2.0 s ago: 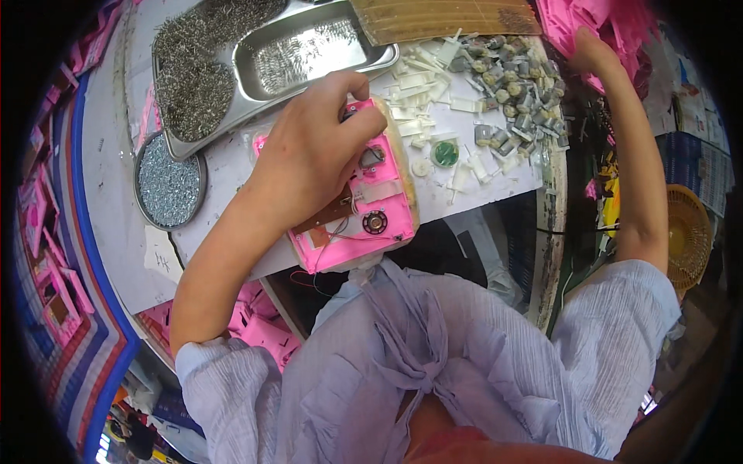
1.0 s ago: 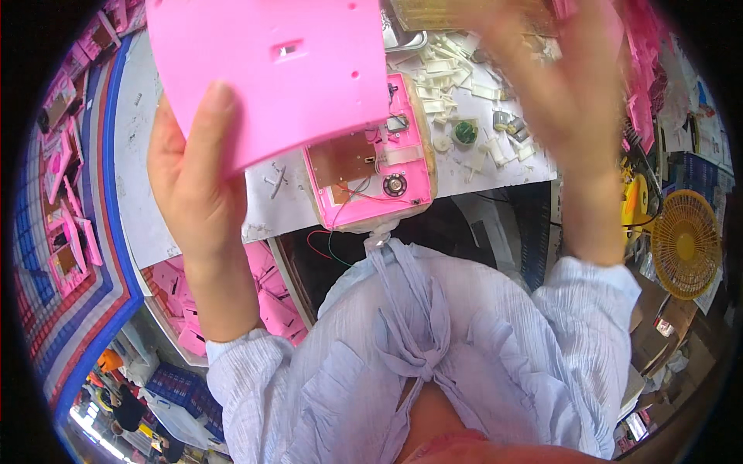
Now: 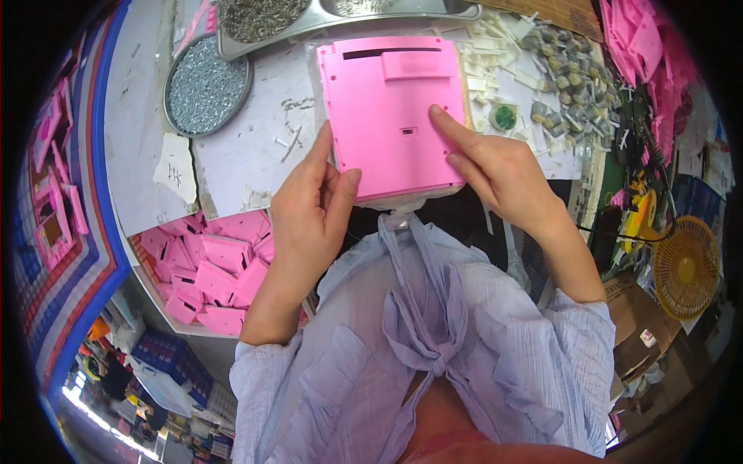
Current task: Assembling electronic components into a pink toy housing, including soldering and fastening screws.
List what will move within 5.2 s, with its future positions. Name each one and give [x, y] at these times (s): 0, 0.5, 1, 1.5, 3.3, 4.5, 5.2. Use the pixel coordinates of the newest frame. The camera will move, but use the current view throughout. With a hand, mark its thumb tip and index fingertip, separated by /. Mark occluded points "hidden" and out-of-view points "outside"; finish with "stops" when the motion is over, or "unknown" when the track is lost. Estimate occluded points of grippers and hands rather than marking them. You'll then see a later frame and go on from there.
left hand: [354, 176]/[325, 123] [349, 180]/[332, 131] [357, 203]/[343, 144] [359, 201]/[337, 158] [301, 92]/[295, 100] [340, 81]/[320, 80] [342, 148]/[321, 153]
right hand: [453, 161]/[432, 113] [453, 157]/[426, 114] [388, 172]/[351, 139] [384, 193]/[345, 172] [187, 56]/[186, 46] [466, 91]/[467, 74] [449, 122]/[456, 103]

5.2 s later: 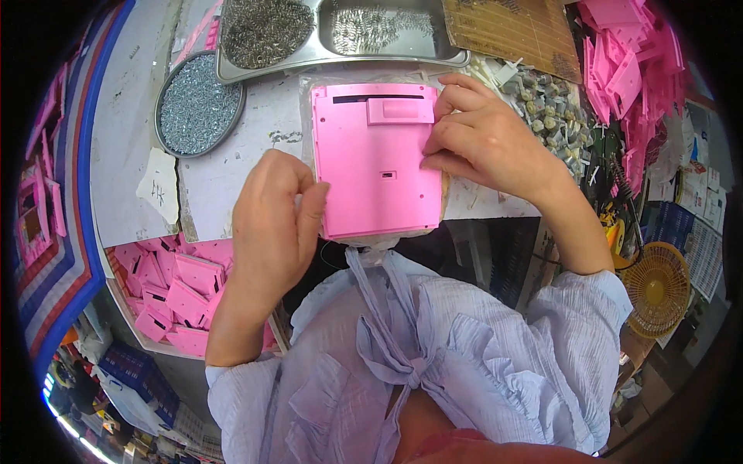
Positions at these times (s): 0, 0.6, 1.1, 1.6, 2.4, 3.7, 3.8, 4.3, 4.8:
gray electric screwdriver: hidden hidden hidden hidden [588, 202] [583, 300] [558, 296] [579, 234] [575, 71]
small silver screws: hidden hidden [420, 279] [363, 200] [286, 204] hidden hidden hidden hidden
left hand: [327, 185]/[307, 188] [415, 203]/[413, 194] [419, 287]/[419, 273] [361, 208]/[356, 198] [295, 151]/[279, 134] [379, 199]/[360, 201] [381, 199]/[361, 201] [381, 203]/[363, 204] [380, 207]/[366, 207]
right hand: [429, 164]/[437, 148] [468, 195]/[484, 183] [427, 285]/[429, 265] [374, 32]/[377, 8] [551, 256]/[497, 122] [465, 282]/[493, 262] [441, 266]/[470, 250] [462, 195]/[492, 180] [447, 52]/[474, 74]

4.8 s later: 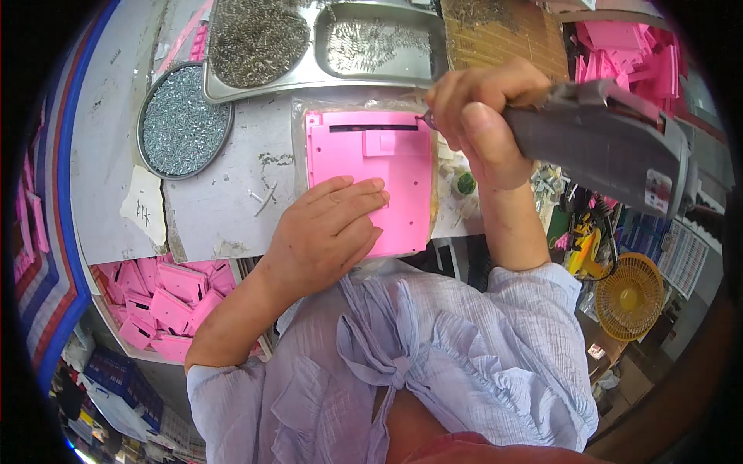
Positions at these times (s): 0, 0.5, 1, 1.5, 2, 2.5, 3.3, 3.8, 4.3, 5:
gray electric screwdriver: [580, 137] [619, 306] [611, 242] [454, 65] [478, 112] [450, 333] [347, 431] [416, 325] [357, 446] [404, 430]
left hand: [370, 232]/[357, 233] [393, 243]/[398, 234] [235, 147]/[223, 131] [190, 127]/[185, 137] [203, 134]/[197, 140] [298, 198]/[290, 195] [310, 241]/[301, 236] [272, 234]/[261, 241] [317, 251]/[310, 246] [324, 266]/[314, 261]
right hand: [459, 107]/[478, 121] [569, 370]/[567, 325] [546, 287]/[526, 197] [280, 111]/[324, 82] [298, 129]/[358, 114] [323, 291]/[307, 194] [301, 425]/[297, 332] [277, 295]/[306, 271] [321, 425]/[294, 356] [343, 412]/[337, 367]

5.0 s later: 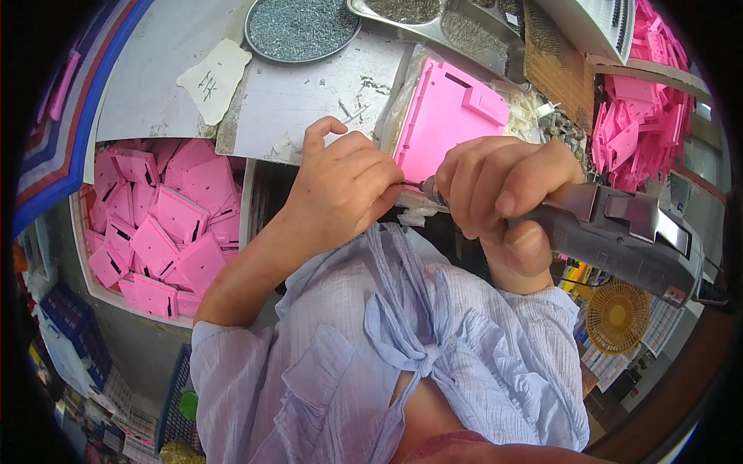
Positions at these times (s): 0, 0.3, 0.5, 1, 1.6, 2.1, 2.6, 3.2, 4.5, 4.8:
pink plastic back cover: [447, 125] [447, 125] [447, 125] [447, 125] [447, 125] [447, 125] [447, 125] [522, 157] [115, 250] hidden
gray electric screwdriver: [592, 232] [604, 260] [594, 253] [563, 226] [660, 227] [639, 184] [651, 200] [660, 245] [644, 151] [652, 140]
left hand: [395, 192]/[394, 180] [393, 191]/[395, 181] [391, 197]/[390, 192] [381, 173]/[413, 150] [443, 162]/[470, 141] [435, 160]/[466, 143] [439, 158]/[465, 141] [462, 112]/[477, 87] [119, 251]/[120, 253] unknown
right hand: [504, 261]/[509, 199] [509, 280]/[519, 223] [487, 266]/[495, 211] [458, 209]/[470, 181] [629, 208]/[624, 167] [587, 162]/[582, 139] [589, 206]/[581, 173] [611, 227]/[605, 196] [607, 134]/[606, 102] [614, 135]/[629, 104]

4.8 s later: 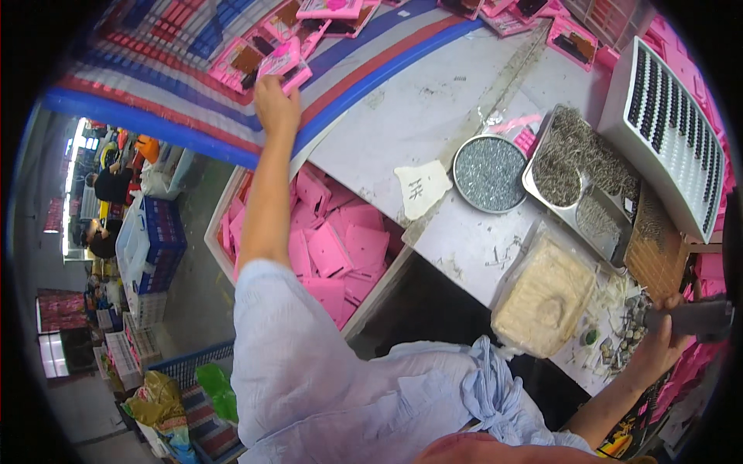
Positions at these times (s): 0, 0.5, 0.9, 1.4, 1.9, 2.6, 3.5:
gray electric screwdriver: [694, 319] [710, 262] hidden hidden hidden hidden hidden
pink toy housing with brown circuit board: [241, 63] [249, 32] [541, 287] [546, 298] stops
left hand: [291, 90]/[278, 84] [238, 57]/[242, 55] [511, 229]/[525, 222] [557, 257]/[566, 238] [520, 341]/[544, 321] [498, 359]/[515, 356] [463, 348]/[465, 342]
right hand: [666, 317]/[690, 287] [632, 331]/[642, 319] [589, 253]/[562, 237] [572, 313]/[580, 298] [554, 314]/[558, 293] [555, 318]/[556, 295] [493, 337]/[503, 322]

